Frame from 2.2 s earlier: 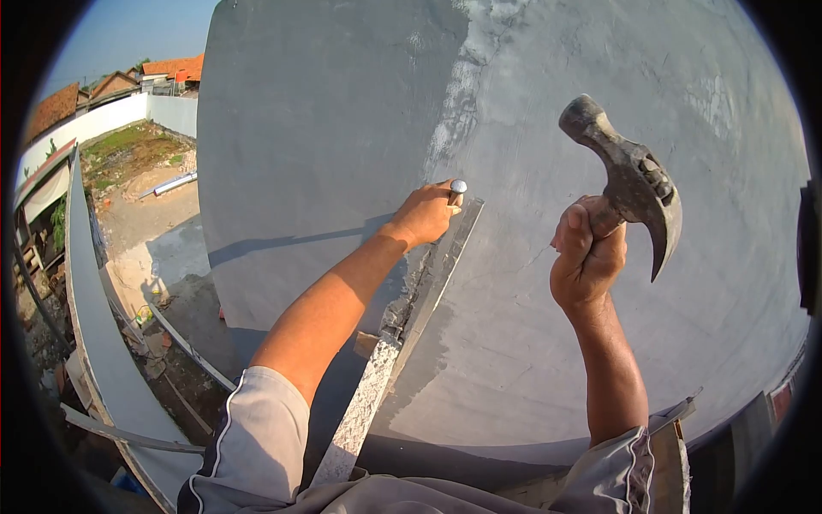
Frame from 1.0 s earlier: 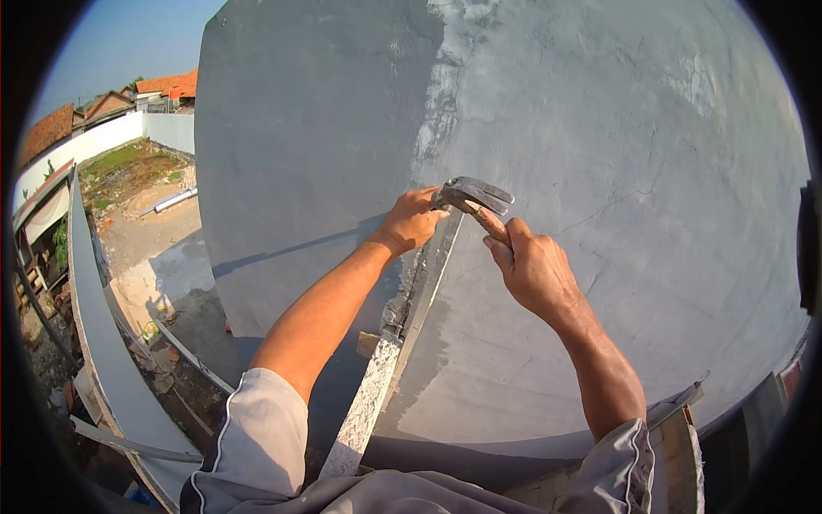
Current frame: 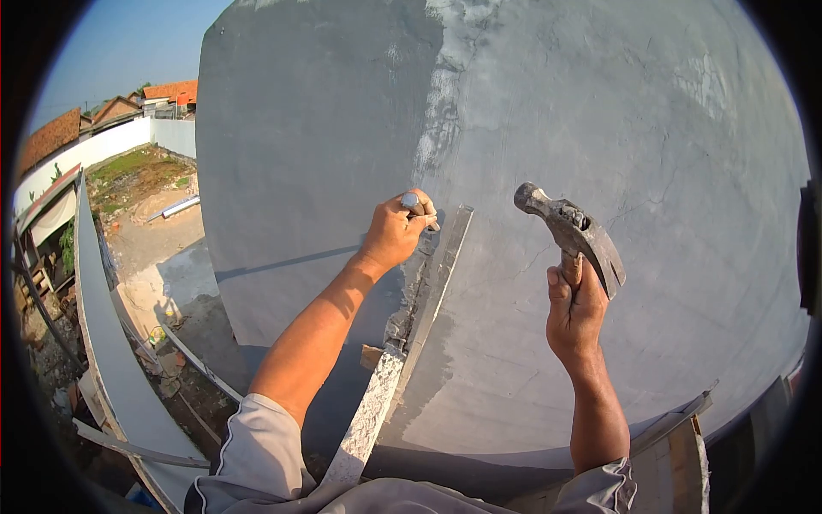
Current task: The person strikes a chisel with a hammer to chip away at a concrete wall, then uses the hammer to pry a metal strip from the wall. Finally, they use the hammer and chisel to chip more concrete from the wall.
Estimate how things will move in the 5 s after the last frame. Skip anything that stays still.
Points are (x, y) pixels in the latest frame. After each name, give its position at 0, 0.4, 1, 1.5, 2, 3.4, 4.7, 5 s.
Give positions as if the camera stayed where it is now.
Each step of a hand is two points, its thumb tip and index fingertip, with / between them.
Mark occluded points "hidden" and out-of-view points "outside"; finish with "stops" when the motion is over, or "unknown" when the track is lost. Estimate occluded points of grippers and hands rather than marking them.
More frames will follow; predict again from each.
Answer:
claw hammer with wooden handle: (573, 248) (603, 309) (498, 243) (446, 235) (434, 246) (452, 423) (466, 431) (461, 431)
steel chisel: (417, 208) (434, 227) (395, 214) (307, 451) (312, 475) hidden hidden hidden
left hand: (432, 214)/(428, 216) (438, 230)/(439, 230) (406, 228)/(403, 228) (358, 447)/(329, 434) (359, 472)/(330, 463) (366, 453)/(344, 448) (431, 464)/(414, 456) (431, 465)/(414, 457)
right hand: (553, 270)/(557, 268) (530, 273)/(538, 277) (487, 277)/(503, 287) (449, 263)/(461, 263) (435, 276)/(446, 281) (447, 438)/(448, 446) (461, 448)/(460, 450) (456, 448)/(455, 452)

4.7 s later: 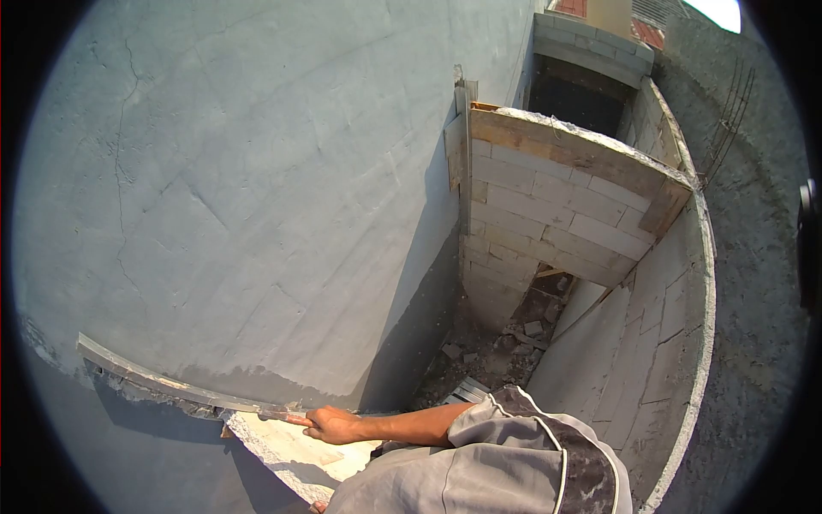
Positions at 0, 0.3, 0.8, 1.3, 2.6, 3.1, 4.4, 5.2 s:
claw hammer with wooden handle: (290, 418) (288, 424) (283, 433) (285, 433) (282, 442) (279, 439) (246, 417) (227, 497)
steel chisel: hidden hidden hidden hidden hidden outside (177, 470) (120, 429)
left hand: (331, 447)/(322, 453) (331, 448)/(324, 454) (331, 449)/(324, 454) (328, 452)/(323, 456) (320, 474)/(318, 477) (287, 500)/(286, 501) (182, 482)/(175, 463) (117, 429)/(120, 420)
right hand: (306, 432)/(314, 427) (305, 437)/(314, 433) (303, 444)/(312, 439) (304, 444)/(315, 439) (302, 453)/(311, 448) (299, 451)/(308, 445) (259, 438)/(273, 431) (213, 501)/(209, 481)

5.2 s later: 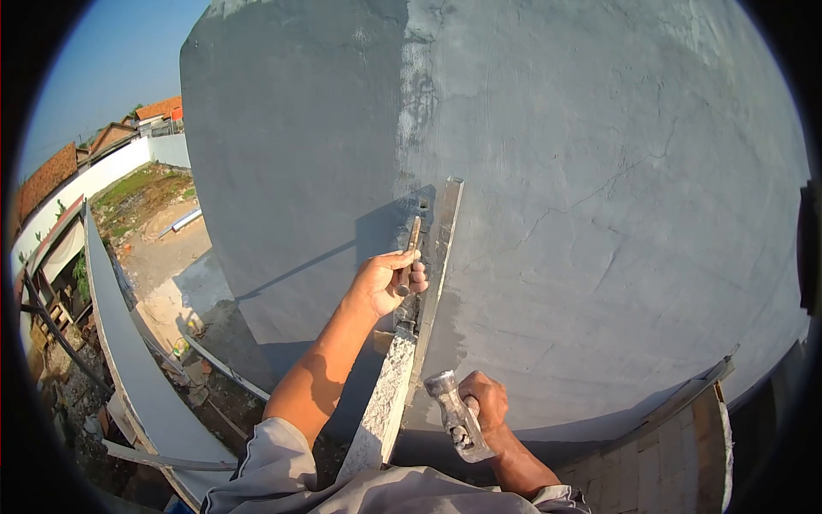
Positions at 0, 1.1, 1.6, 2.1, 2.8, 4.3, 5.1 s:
claw hammer with wooden handle: (460, 414) (427, 327) (441, 418) (442, 347) (436, 330) (462, 344) (479, 422)
steel chisel: (410, 254) (414, 248) (415, 249) (417, 248) (422, 250) (431, 251) (433, 246)
left hand: (410, 251)/(419, 253) (418, 247)/(420, 252) (419, 243)/(422, 248) (418, 240)/(428, 247) (425, 243)/(434, 249) (435, 244)/(438, 253) (436, 237)/(446, 243)
right hand: (442, 400)/(463, 390) (440, 352)/(456, 347) (433, 388)/(459, 379) (442, 365)/(461, 360) (449, 355)/(465, 351) (465, 364)/(476, 363) (448, 413)/(485, 386)

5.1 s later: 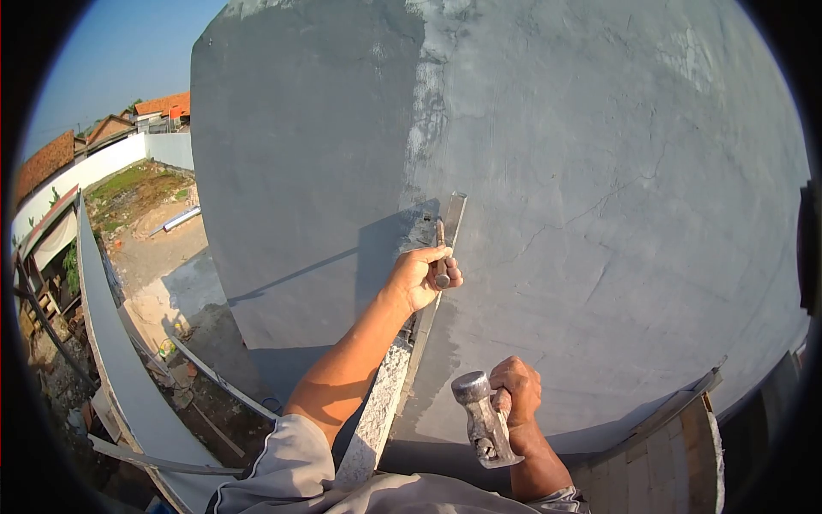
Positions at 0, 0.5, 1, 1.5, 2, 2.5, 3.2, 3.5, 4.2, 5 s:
claw hammer with wooden handle: (488, 414) (467, 322) (466, 354) (491, 381) (499, 354) (454, 347) (469, 401) (446, 361) (466, 436) (439, 407)
steel chisel: (441, 254) (442, 248) (440, 251) (445, 247) (434, 273) (435, 269) (425, 274) stops
left hand: (443, 247)/(452, 252) (444, 238)/(455, 248) (444, 242)/(450, 250) (446, 235)/(457, 242) (433, 272)/(444, 273) (436, 258)/(447, 265) (425, 264)/(435, 271) (427, 263)/(433, 272) (430, 274)/(432, 280) (428, 271)/(433, 278)
right hand: (459, 405)/(492, 380) (471, 346)/(486, 344) (462, 360)/(480, 357) (472, 350)/(491, 352) (490, 369)/(500, 370) (456, 366)/(472, 363) (457, 387)/(479, 384) (447, 371)/(467, 367) (448, 384)/(464, 379) (437, 391)/(460, 383)

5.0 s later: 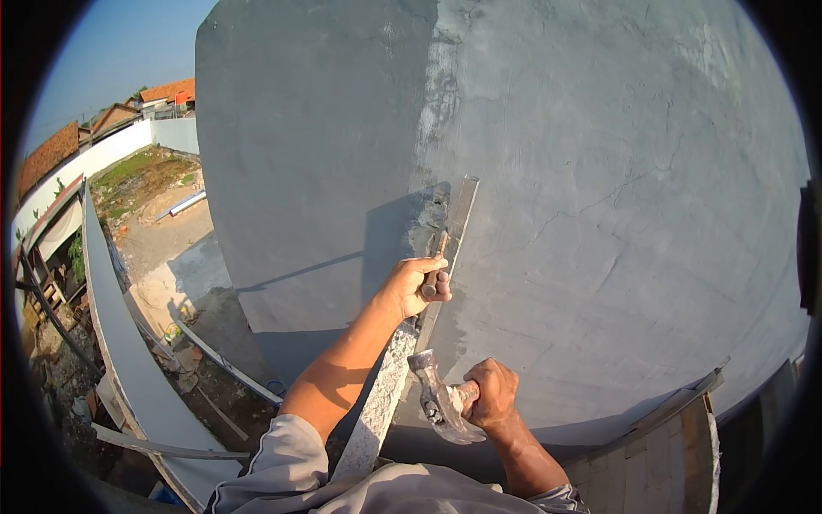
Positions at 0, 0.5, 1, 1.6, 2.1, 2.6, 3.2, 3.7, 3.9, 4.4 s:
claw hammer with wooden handle: (447, 398) (443, 405) (437, 390) (444, 404) (467, 315) (457, 213) (443, 244) (449, 357) (444, 389) (446, 404)
steel chisel: (435, 265) (435, 254) (437, 247) (439, 241) (394, 298) (358, 377) (336, 400) (351, 383) (389, 356) (418, 321)
left hand: (439, 257)/(443, 264) (438, 246)/(446, 254) (440, 239)/(447, 248) (442, 228)/(452, 238) (401, 308)/(399, 314) (361, 405)/(353, 405) (350, 424)/(343, 422) (356, 409)/(358, 414) (387, 374)/(389, 382) (421, 325)/(422, 331)
right hand: (445, 382)/(470, 374) (441, 390)/(465, 381) (435, 385)/(463, 374) (443, 371)/(469, 365) (462, 343)/(470, 341) (451, 240)/(459, 242) (440, 270)/(449, 279) (432, 362)/(441, 371) (438, 395)/(447, 398) (439, 404)/(453, 406)

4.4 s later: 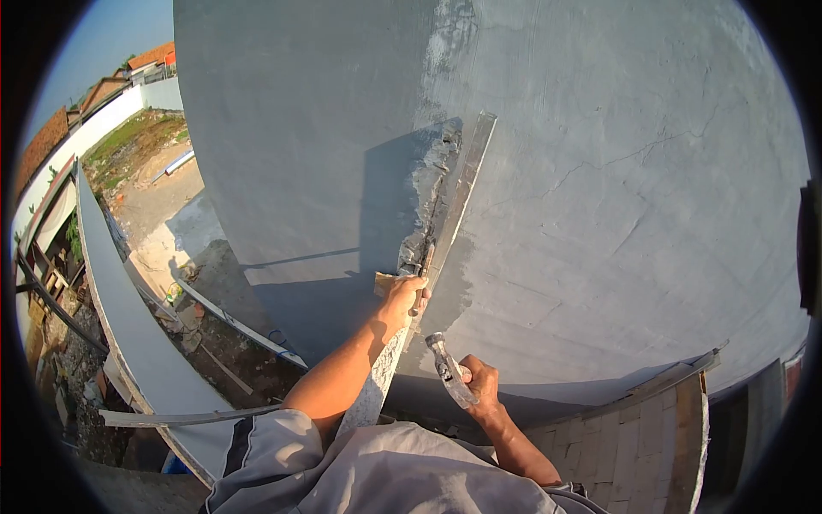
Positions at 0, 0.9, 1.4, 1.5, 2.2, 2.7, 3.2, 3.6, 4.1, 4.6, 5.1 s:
claw hammer with wooden handle: (453, 371) (443, 403) (433, 366) (440, 387) (440, 365) (444, 360) (448, 361) (449, 381) (445, 360) (474, 424) (449, 362)
steel chisel: (423, 275) (425, 267) (426, 264) (426, 262) (427, 260) (430, 255) (433, 252) (431, 246) (435, 238) (434, 240) (437, 234)
left hand: (426, 280)/(427, 286) (428, 260)/(429, 269) (428, 257)/(432, 268) (428, 257)/(433, 268) (430, 257)/(436, 267) (433, 253)/(440, 263) (436, 246)/(442, 255) (433, 242)/(440, 251) (437, 239)/(435, 251) (438, 236)/(440, 246) (438, 233)/(440, 245)
right hand: (446, 373)/(460, 373) (440, 361)/(464, 369) (439, 351)/(462, 361) (442, 356)/(464, 367) (449, 351)/(470, 364) (456, 349)/(472, 355) (457, 343)/(473, 354) (458, 344)/(480, 358) (454, 338)/(474, 350) (467, 344)/(485, 358) (453, 340)/(476, 353)

